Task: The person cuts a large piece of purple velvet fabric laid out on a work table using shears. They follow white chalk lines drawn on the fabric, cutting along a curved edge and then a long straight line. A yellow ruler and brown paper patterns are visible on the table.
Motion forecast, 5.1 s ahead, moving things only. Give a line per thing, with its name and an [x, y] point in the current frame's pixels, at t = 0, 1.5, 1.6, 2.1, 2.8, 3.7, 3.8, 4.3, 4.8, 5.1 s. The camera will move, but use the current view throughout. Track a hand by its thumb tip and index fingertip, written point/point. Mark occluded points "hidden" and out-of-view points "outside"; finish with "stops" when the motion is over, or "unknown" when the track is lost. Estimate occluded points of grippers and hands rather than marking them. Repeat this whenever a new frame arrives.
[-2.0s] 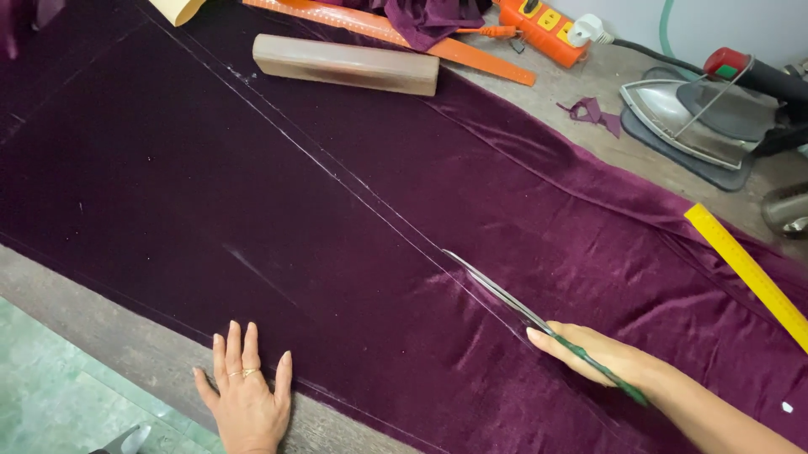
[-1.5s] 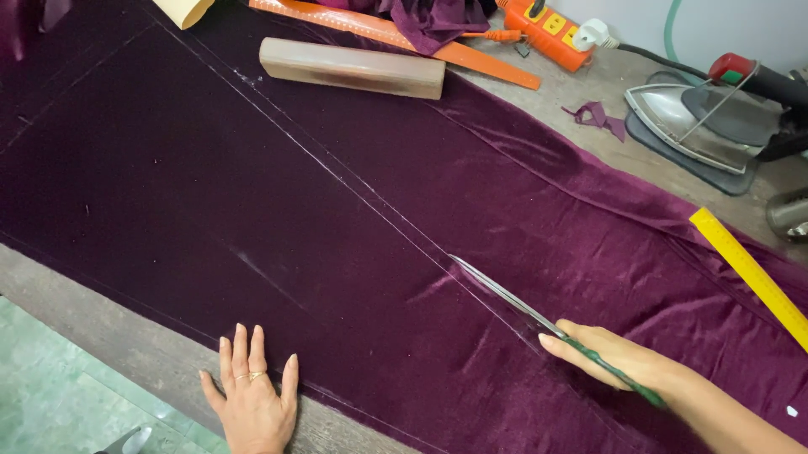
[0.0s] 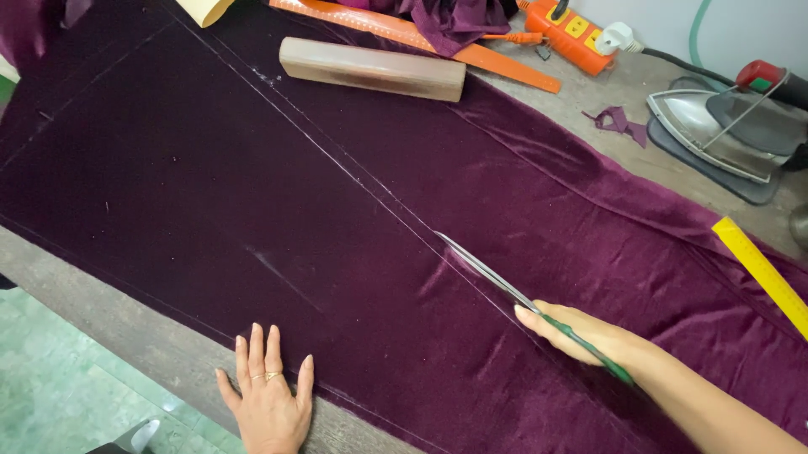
green-handled fabric shears: [534, 309] [501, 281] [501, 279] [478, 255] [458, 234] [449, 226] [440, 220] [430, 225] [411, 203] [412, 207]
left hand: [310, 363]/[273, 328] [310, 361]/[273, 327] [311, 361]/[271, 326] [309, 353]/[271, 321] [309, 347]/[271, 317] [250, 280]/[216, 245] [228, 234]/[197, 201] [223, 192]/[195, 155] stops
right hand: [518, 313]/[544, 332] [481, 281]/[515, 299] [480, 279]/[512, 301] [457, 256]/[494, 273] [437, 232]/[465, 259] [430, 229]/[458, 252] [420, 222]/[450, 244] [413, 230]/[442, 242] [394, 206]/[421, 219] [397, 210]/[423, 227]

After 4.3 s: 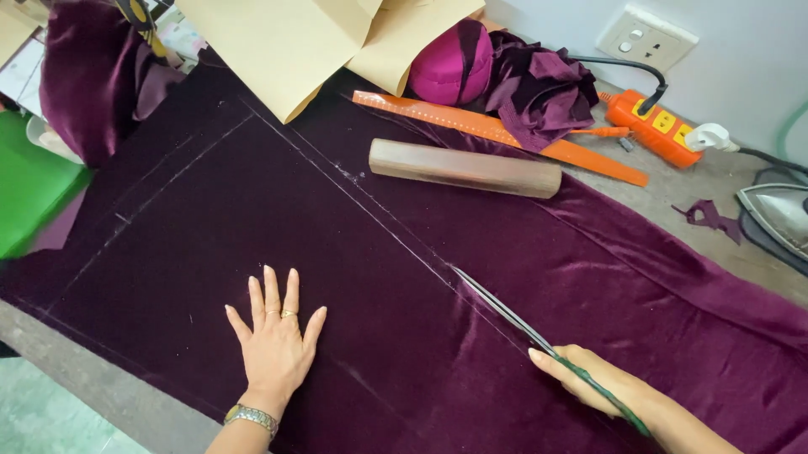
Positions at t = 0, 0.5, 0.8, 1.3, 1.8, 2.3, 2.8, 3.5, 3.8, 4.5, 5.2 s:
green-handled fabric shears: [550, 351] [527, 325] [524, 325] [506, 302] [511, 305] [484, 284] [485, 287] [467, 270] [451, 253] [435, 237] [423, 229]
right hand: [530, 354]/[567, 371] [509, 329]/[541, 345] [508, 328]/[540, 350] [488, 307]/[522, 322] [492, 310]/[525, 325] [463, 288]/[493, 307] [466, 290]/[495, 312] [447, 274]/[481, 292] [433, 255]/[462, 276] [414, 239]/[443, 262] [402, 233]/[435, 251]

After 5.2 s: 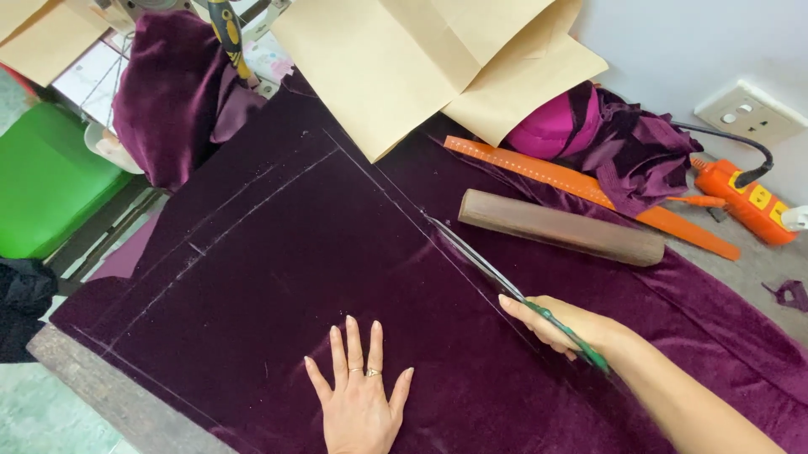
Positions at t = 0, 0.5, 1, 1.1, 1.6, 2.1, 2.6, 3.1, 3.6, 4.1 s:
green-handled fabric shears: [521, 298] [496, 270] [499, 271] [503, 267] [498, 269] [496, 265] [493, 268] [496, 271] [484, 260] [481, 259]
large folded brown paper pattern: [417, 50] [417, 50] [417, 50] [417, 50] [417, 50] [417, 50] outside outside outside outside
left hand: [411, 371]/[375, 322] [411, 365]/[374, 318] [413, 367]/[374, 320] [412, 367]/[374, 321] [395, 364]/[357, 319] [293, 117]/[295, 122] [367, 6]/[372, 8] [398, 77]/[415, 36] [371, 82]/[388, 47] [352, 54]/[360, 36]
right hand: [499, 300]/[533, 323] [475, 271]/[507, 292] [476, 272]/[514, 293] [479, 269]/[512, 290] [472, 273]/[512, 290] [479, 275]/[507, 287] [474, 278]/[497, 290] [479, 276]/[496, 291] [468, 266]/[487, 281] [464, 263]/[485, 281]

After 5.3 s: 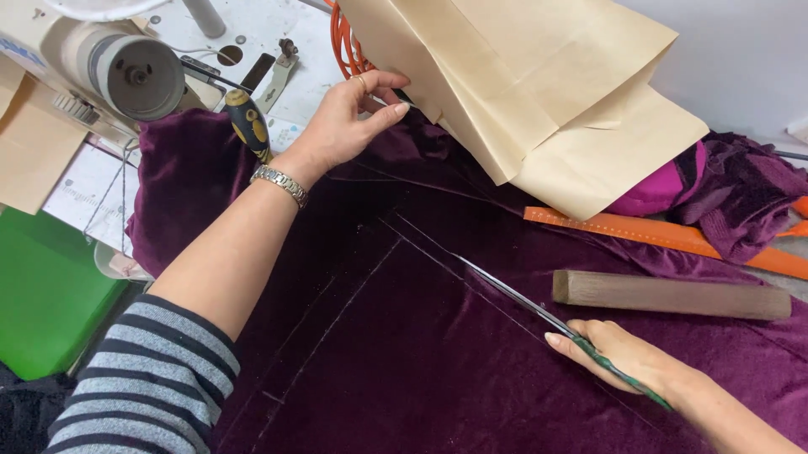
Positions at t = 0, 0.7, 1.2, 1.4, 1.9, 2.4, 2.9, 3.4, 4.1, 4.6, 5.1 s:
green-handled fabric shears: [567, 332] [546, 315] [542, 312] [529, 302] [523, 295] [495, 271] stops
large folded brown paper pattern: [499, 66] [505, 65] [504, 61] [504, 60] [501, 61] [498, 65] [481, 84] stops
left hand: [405, 108]/[409, 86] [404, 110]/[407, 86] [404, 106]/[407, 83] [401, 107]/[406, 86] [397, 109]/[402, 90] [385, 112]/[392, 100] [341, 171]/[322, 148] [340, 170]/[319, 166] [311, 158]/[316, 166] [331, 175]/[315, 172] [325, 151]/[305, 169]
right hand: [549, 340]/[585, 356] [528, 323]/[558, 338] [524, 320]/[554, 333] [509, 307]/[543, 321] [500, 300]/[537, 314] [474, 277]/[512, 289] stops

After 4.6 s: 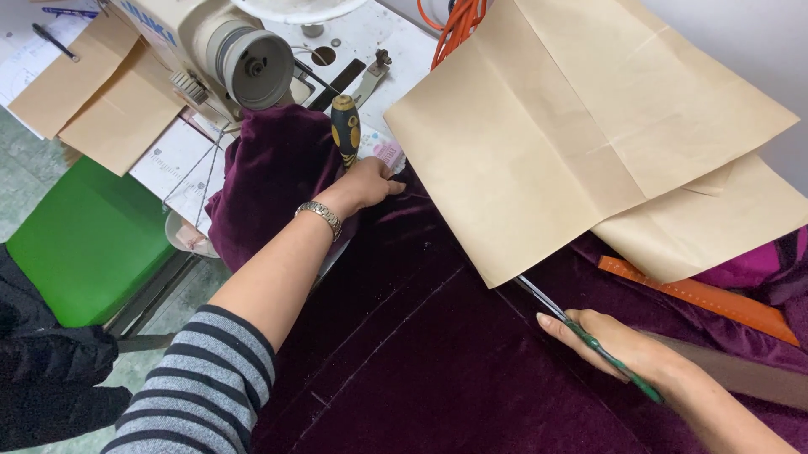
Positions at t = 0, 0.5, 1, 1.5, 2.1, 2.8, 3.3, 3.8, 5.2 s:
green-handled fabric shears: [564, 318] [563, 318] [564, 318] [563, 318] [567, 320] [566, 317] [567, 319] [562, 319] outside
large folded brown paper pattern: [581, 126] [581, 126] [581, 126] [581, 126] [593, 124] [590, 126] [587, 127] [594, 127] [419, 191]
left hand: [405, 187]/[388, 182] [408, 165]/[386, 178] [400, 191]/[399, 189] [398, 188]/[399, 178] [456, 170]/[450, 155] [446, 176]/[437, 168] [442, 193]/[450, 178] [459, 185]/[466, 172] outside
right hand: [540, 321]/[580, 340] [540, 322]/[580, 339] [540, 322]/[579, 341] [540, 322]/[580, 340] [542, 323]/[581, 340] [541, 320]/[580, 349] [542, 321]/[577, 348] [537, 320]/[572, 354] outside

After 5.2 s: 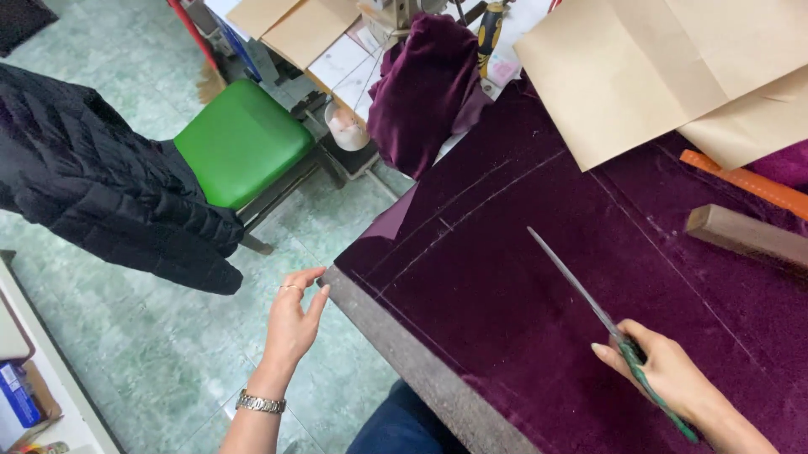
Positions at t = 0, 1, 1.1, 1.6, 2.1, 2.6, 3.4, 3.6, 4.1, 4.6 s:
green-handled fabric shears: [615, 333] [465, 370] [445, 377] [342, 407] [276, 374] [289, 354] [298, 348] [299, 349] [300, 348] [298, 355]
left hand: [325, 287]/[325, 272] [353, 196]/[367, 194] [349, 201]/[363, 198] [353, 220]/[368, 222] [347, 233]/[363, 242] [341, 235]/[359, 244] stops
right hand: [594, 351]/[620, 362] [444, 364]/[454, 392] [427, 370]/[434, 402] [314, 412]/[346, 404] [273, 373]/[243, 366] [277, 339]/[297, 359] [290, 330]/[310, 355] [291, 332]/[311, 356] [290, 331]/[309, 348] [292, 337]/[308, 357]

